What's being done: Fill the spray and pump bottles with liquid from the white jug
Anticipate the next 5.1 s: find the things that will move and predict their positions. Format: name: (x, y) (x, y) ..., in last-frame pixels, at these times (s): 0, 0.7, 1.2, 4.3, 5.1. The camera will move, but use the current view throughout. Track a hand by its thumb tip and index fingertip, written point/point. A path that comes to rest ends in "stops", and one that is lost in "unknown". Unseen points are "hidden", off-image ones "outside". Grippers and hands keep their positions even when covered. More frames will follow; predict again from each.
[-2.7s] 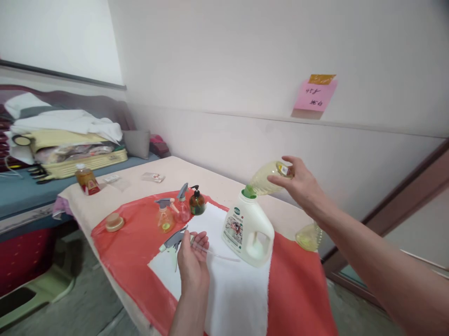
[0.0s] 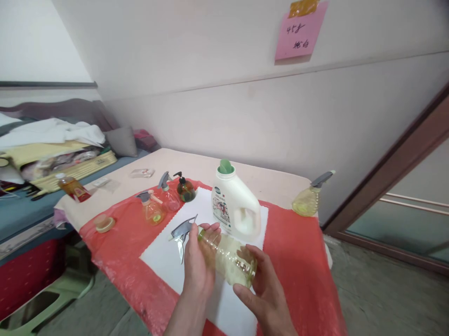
translucent yellow spray bottle: (229, 258) (228, 259) (223, 256) (134, 228) (134, 228)
gray trigger spray head with tube: (182, 231) (183, 226) (178, 226) (117, 214) (117, 214)
translucent yellow spray bottle: (306, 202) (306, 202) (306, 202) (353, 213) (229, 275)
gray trigger spray head with tube: (322, 179) (322, 179) (322, 179) (371, 170) (189, 237)
left hand: (196, 223)/(205, 227) (197, 221)/(204, 229) (193, 220)/(199, 227) (377, 218)/(340, 191) (205, 234)/(211, 241)
right hand: (240, 281)/(250, 249) (248, 255)/(233, 257) (242, 261)/(236, 249) unknown

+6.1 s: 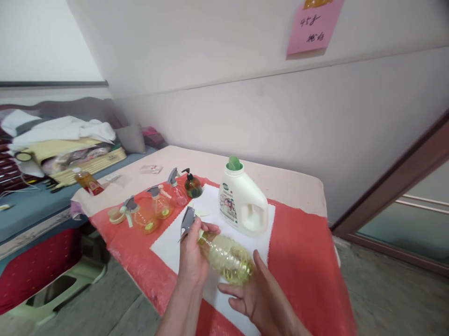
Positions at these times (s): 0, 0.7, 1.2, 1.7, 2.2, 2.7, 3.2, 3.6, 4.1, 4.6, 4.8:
translucent yellow spray bottle: (227, 258) (272, 218) (259, 161) (235, 138) (267, 185) (254, 240) (251, 244) (244, 247) (235, 253) (227, 254) (226, 257)
gray trigger spray head with tube: (188, 221) (162, 226) (167, 223) (165, 222) (166, 222) (155, 224) (160, 225) (185, 225) (195, 223) (190, 220) (188, 222)
left hand: (198, 218)/(202, 229) (170, 216)/(175, 222) (175, 215)/(180, 221) (175, 214)/(178, 220) (176, 214)/(179, 221) (161, 215)/(167, 220) (167, 217)/(173, 223) (193, 218)/(197, 225) (207, 221)/(211, 230) (202, 219)/(205, 229) (200, 220)/(203, 230)
right hand: (249, 250)/(231, 251) (293, 223)/(284, 209) (261, 160)/(276, 143) (232, 128)/(251, 111) (275, 189)/(286, 176) (275, 243)/(268, 230) (269, 248)/(266, 234) (263, 252)/(261, 235) (253, 253)/(247, 245) (243, 259)/(238, 246) (248, 253)/(234, 249)

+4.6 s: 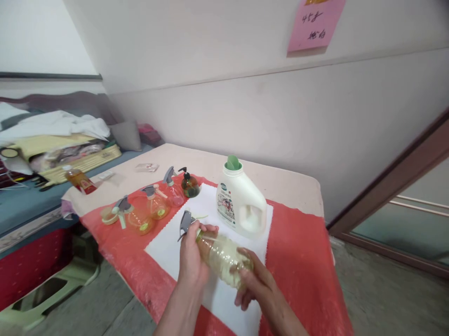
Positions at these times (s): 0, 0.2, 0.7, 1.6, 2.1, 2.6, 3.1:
translucent yellow spray bottle: (224, 259) (224, 261) (219, 255) (214, 240) (204, 234) stops
gray trigger spray head with tube: (186, 222) (184, 224) (181, 225) (186, 211) (195, 206) (195, 214) (197, 214)
left hand: (199, 222)/(202, 231) (197, 222)/(200, 232) (195, 221)/(198, 231) (215, 227)/(204, 217) (211, 227)/(200, 217) (211, 229)/(198, 218) (209, 227)/(191, 214)
right hand: (242, 263)/(236, 249) (247, 257)/(232, 252) (239, 263)/(238, 248) (242, 259)/(251, 239) (267, 245)/(267, 236) stops

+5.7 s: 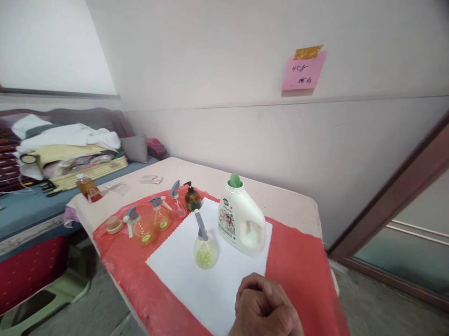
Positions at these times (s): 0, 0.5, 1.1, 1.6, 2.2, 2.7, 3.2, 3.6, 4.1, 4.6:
translucent yellow spray bottle: (206, 251) (206, 251) (206, 251) (206, 251) (206, 251) (206, 251) (209, 238) (208, 229) (212, 228) (257, 282)
gray trigger spray head with tube: (201, 227) (201, 227) (201, 227) (201, 227) (201, 227) (201, 227) (209, 208) (215, 210) (211, 181) (258, 217)

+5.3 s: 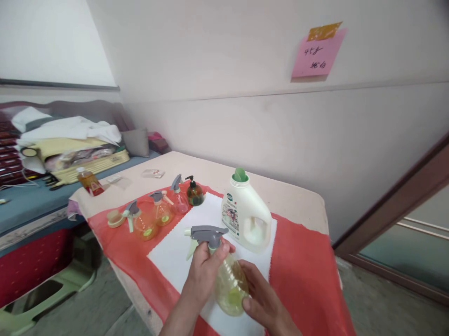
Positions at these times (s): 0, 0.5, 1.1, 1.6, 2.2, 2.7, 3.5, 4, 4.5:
translucent yellow spray bottle: (230, 284) (239, 282) (232, 284) (224, 270) (213, 259) stops
gray trigger spray head with tube: (207, 236) (210, 242) (186, 231) (152, 223) (174, 217) (188, 222) (188, 242) stops
white jug with green spout: (246, 213) (246, 213) (246, 213) (246, 213) (240, 211) (257, 219) (302, 247) (300, 251) (298, 252)
left hand: (227, 243)/(231, 248) (228, 242)/(231, 249) (203, 229)/(206, 234) (172, 217)/(173, 227) (188, 219)/(188, 225) (195, 230)/(193, 234) (242, 261)/(240, 268) (236, 241)/(240, 228) (232, 245)/(237, 229)
right hand: (247, 303)/(234, 261) (234, 304)/(236, 262) (238, 305)/(235, 264) (224, 280)/(233, 253) (232, 224)/(251, 214) (246, 222)/(277, 202) (288, 250)/(290, 216) (297, 256)/(283, 225) (299, 259)/(274, 234)

